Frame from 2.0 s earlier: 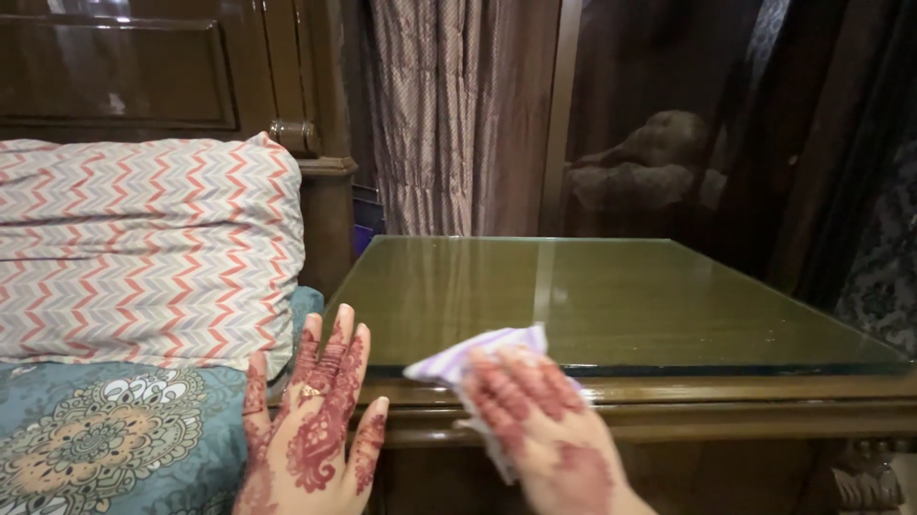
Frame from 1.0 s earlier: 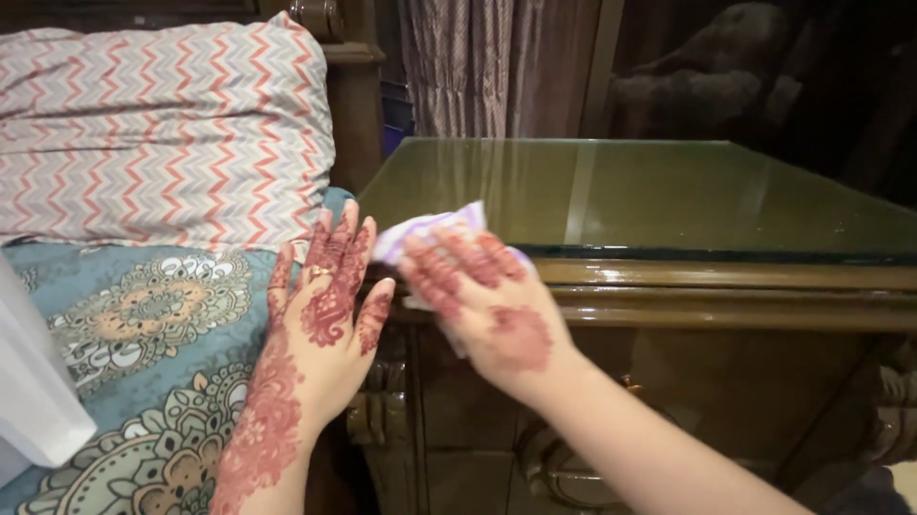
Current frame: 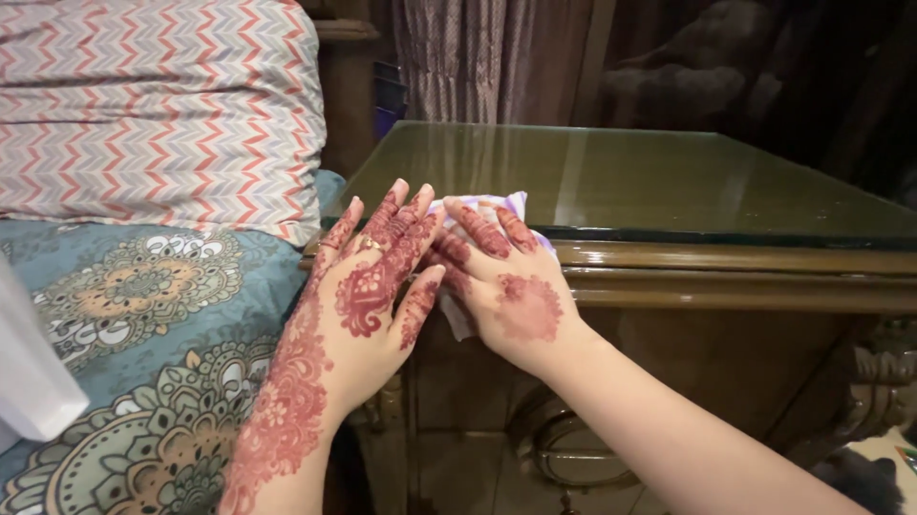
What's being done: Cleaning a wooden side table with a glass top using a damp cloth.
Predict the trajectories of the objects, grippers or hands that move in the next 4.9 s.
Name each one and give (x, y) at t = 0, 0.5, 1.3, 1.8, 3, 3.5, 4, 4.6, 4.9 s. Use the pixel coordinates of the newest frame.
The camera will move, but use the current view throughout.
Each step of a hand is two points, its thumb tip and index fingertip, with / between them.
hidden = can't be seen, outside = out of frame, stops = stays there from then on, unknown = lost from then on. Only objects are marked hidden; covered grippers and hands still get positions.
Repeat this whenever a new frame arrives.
purple and white striped cloth: (480, 236) (621, 232) (909, 245) (710, 246) hidden hidden (916, 271) (739, 304) (674, 320)
left hand: (437, 275)/(442, 205) (482, 287)/(493, 213) (530, 295)/(547, 224) (534, 310)/(552, 238) (533, 294)/(552, 225) (537, 286)/(555, 222) (524, 275)/(545, 208) (521, 299)/(544, 231) (552, 307)/(583, 244)
right hand: (456, 285)/(431, 252) (603, 278)/(578, 235) (871, 286)/(874, 231) (681, 285)/(684, 239) unknown

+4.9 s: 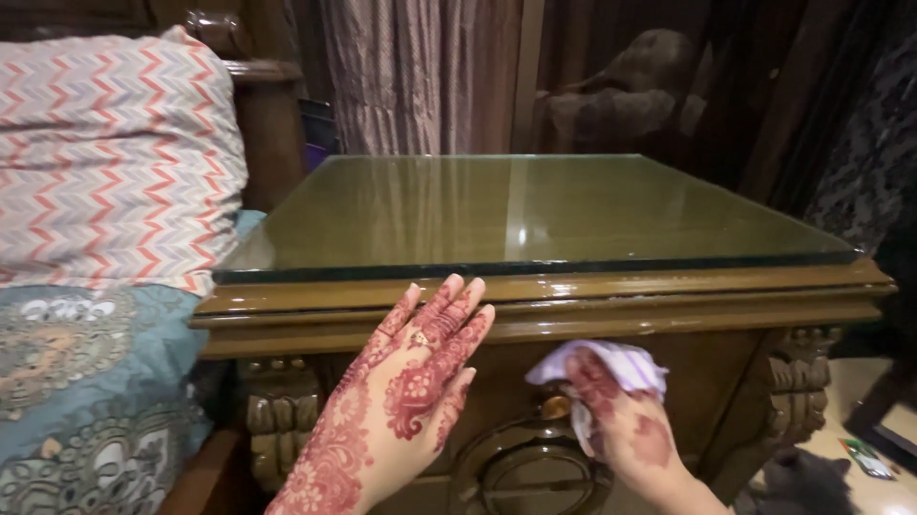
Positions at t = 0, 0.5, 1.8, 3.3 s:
purple and white striped cloth: (602, 372) (680, 372) (574, 409) (630, 463)
left hand: (465, 376)/(490, 309) (521, 432)/(567, 372) (485, 466)/(522, 406) (477, 491)/(513, 434)
right hand: (596, 405)/(574, 368) (644, 396)/(645, 376) (548, 442)/(537, 427) (625, 477)/(618, 459)

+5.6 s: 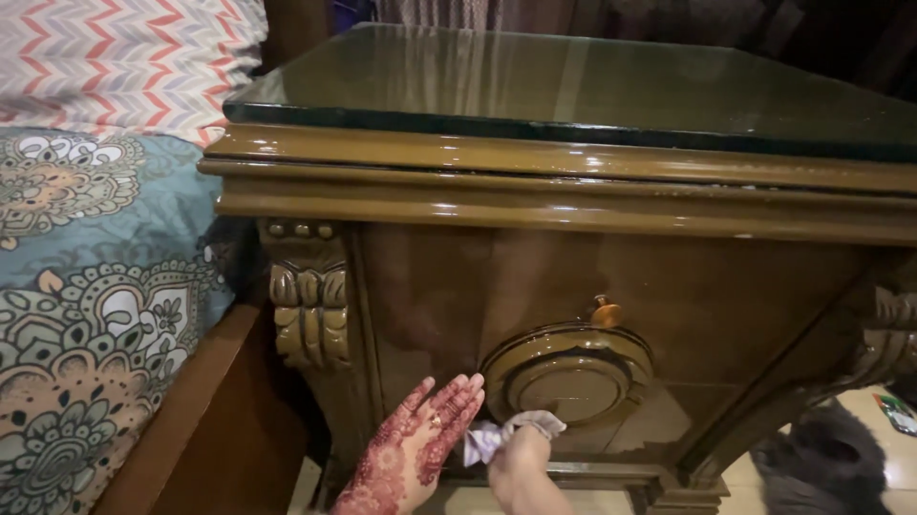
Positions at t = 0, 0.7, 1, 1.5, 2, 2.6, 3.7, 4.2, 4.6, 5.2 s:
purple and white striped cloth: (504, 436) (482, 375) (483, 409) (562, 396) (583, 406) (544, 380) (425, 375) (356, 260) (370, 383) (364, 394)
left hand: outside/(468, 482) (427, 391)/(477, 339) (425, 387)/(476, 334) (428, 393)/(477, 333) (420, 398)/(478, 344) (434, 390)/(487, 340) (353, 355)/(382, 294) (297, 362)/(306, 299) (299, 388)/(303, 323) (235, 387)/(242, 313)
right hand: (517, 426)/(528, 414) (500, 361)/(469, 343) (492, 368)/(469, 368) (572, 419)/(554, 385) (547, 444)/(512, 426) (554, 401)/(524, 388) (426, 394)/(414, 364) (375, 305)/(340, 262) (365, 412)/(332, 377) (379, 428)/(354, 402)

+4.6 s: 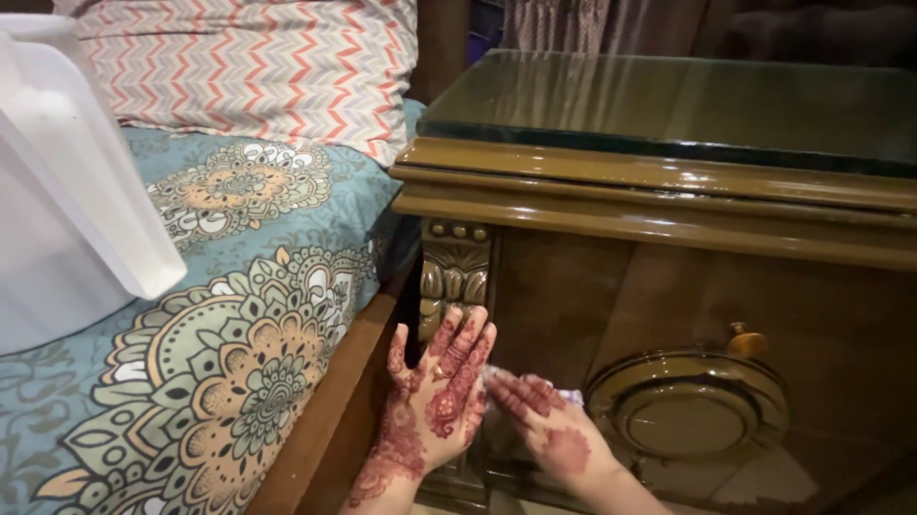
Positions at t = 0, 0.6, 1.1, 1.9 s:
purple and white striped cloth: (527, 392) (502, 402) (452, 353) (403, 368)
left hand: (477, 388)/(489, 326) (425, 379)/(442, 312) (372, 408)/(378, 318) (324, 389)/(317, 315)
right hand: (520, 420)/(494, 381) (516, 438)/(493, 408) (471, 399)/(460, 378) (377, 409)/(356, 389)

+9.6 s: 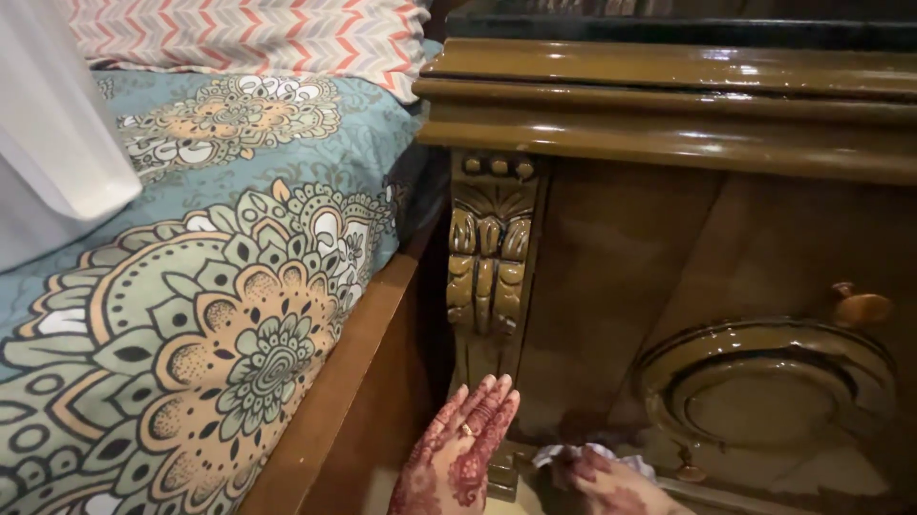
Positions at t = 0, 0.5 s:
purple and white striped cloth: (590, 461) (644, 466)
right hand: (603, 471)/(581, 443) (612, 464)/(601, 473)

